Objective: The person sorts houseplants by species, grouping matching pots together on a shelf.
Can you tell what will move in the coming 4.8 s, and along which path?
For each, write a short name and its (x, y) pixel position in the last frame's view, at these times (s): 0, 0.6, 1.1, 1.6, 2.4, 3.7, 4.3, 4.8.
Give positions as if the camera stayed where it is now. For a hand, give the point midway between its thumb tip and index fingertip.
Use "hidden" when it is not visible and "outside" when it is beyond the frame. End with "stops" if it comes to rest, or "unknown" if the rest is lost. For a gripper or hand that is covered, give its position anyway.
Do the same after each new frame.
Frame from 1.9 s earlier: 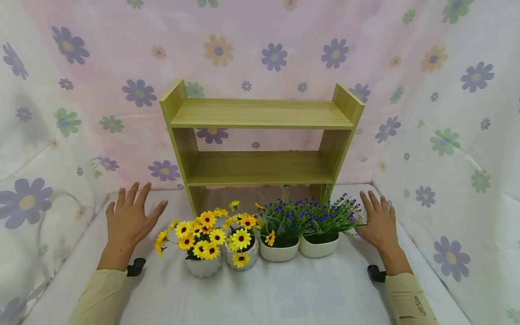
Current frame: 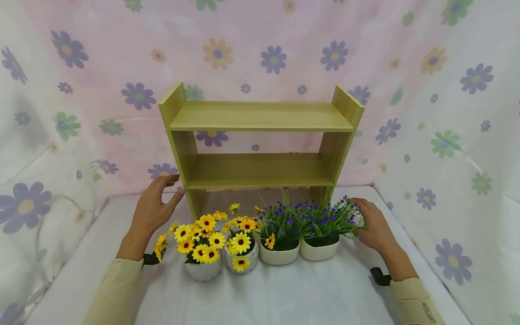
purple flower plant in cream oval pot: (320, 238) (320, 238) (322, 238) (322, 238) (333, 221) (335, 166) (340, 116) (333, 85)
right hand: (345, 214) (334, 229) (325, 235) (324, 234) (337, 222) (338, 162) (339, 117) (332, 88)

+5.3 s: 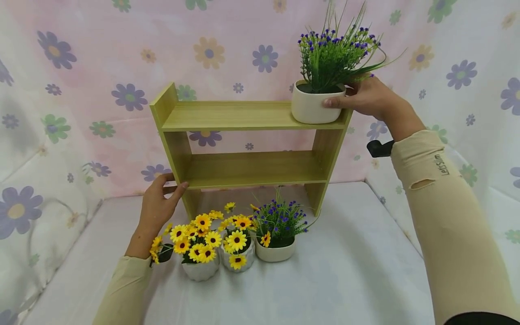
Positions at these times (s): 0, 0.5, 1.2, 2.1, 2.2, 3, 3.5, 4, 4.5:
right hand: (322, 89) (319, 90) (329, 91) (347, 133) (348, 140) (323, 197) (298, 220) (284, 229) (277, 234)

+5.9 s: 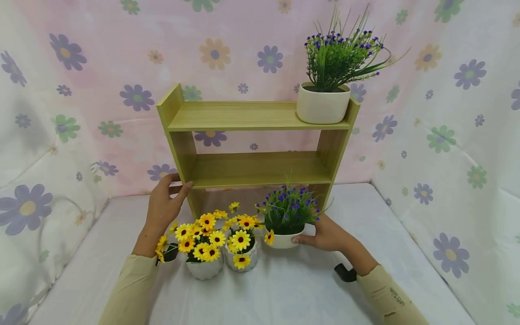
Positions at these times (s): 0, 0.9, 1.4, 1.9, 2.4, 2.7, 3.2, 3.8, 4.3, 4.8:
purple flower plant in cream oval pot: (285, 224) (280, 187) (268, 158) (254, 120) (232, 98) (219, 94) (205, 89) (198, 86) stops
right hand: (285, 220) (282, 185) (273, 158) (259, 123) (239, 101) (225, 99) (213, 94) (206, 91) (207, 93) (217, 99)

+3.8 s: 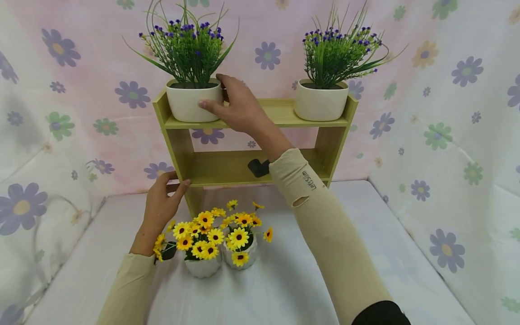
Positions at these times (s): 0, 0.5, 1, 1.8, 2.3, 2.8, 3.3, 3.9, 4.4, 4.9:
right hand: (203, 88) (204, 90) (214, 97) (245, 155) (265, 192) (261, 212) (245, 239) (237, 244) (235, 244) (242, 234)

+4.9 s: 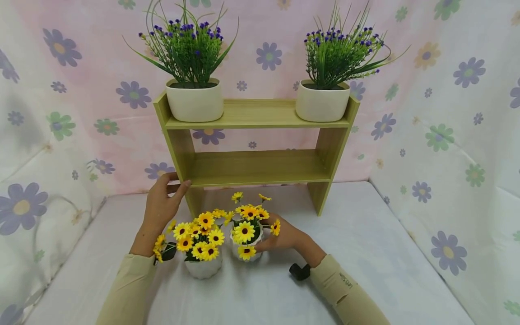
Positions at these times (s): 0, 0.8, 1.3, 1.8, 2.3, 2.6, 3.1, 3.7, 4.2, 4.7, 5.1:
yellow daisies in white ribbed pot: (247, 235) (271, 200) (289, 180) (303, 165) (305, 158) (309, 155) stops
right hand: (242, 234) (268, 204) (285, 183) (297, 165) (300, 161) (303, 159) (305, 162) (308, 163) (288, 175) (240, 208) (215, 237)

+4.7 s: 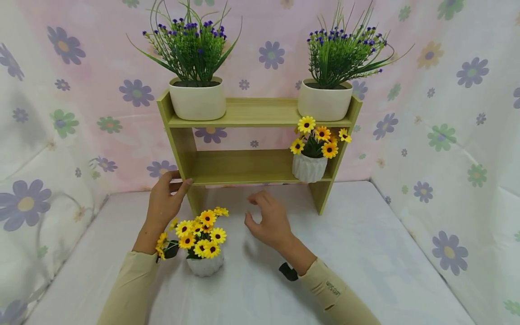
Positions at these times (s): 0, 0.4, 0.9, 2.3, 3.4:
yellow daisies in white ribbed pot: (203, 246) (203, 246) (203, 246) (215, 204) (214, 160)
right hand: (242, 207) (217, 235) (198, 249) (215, 205) (212, 158)

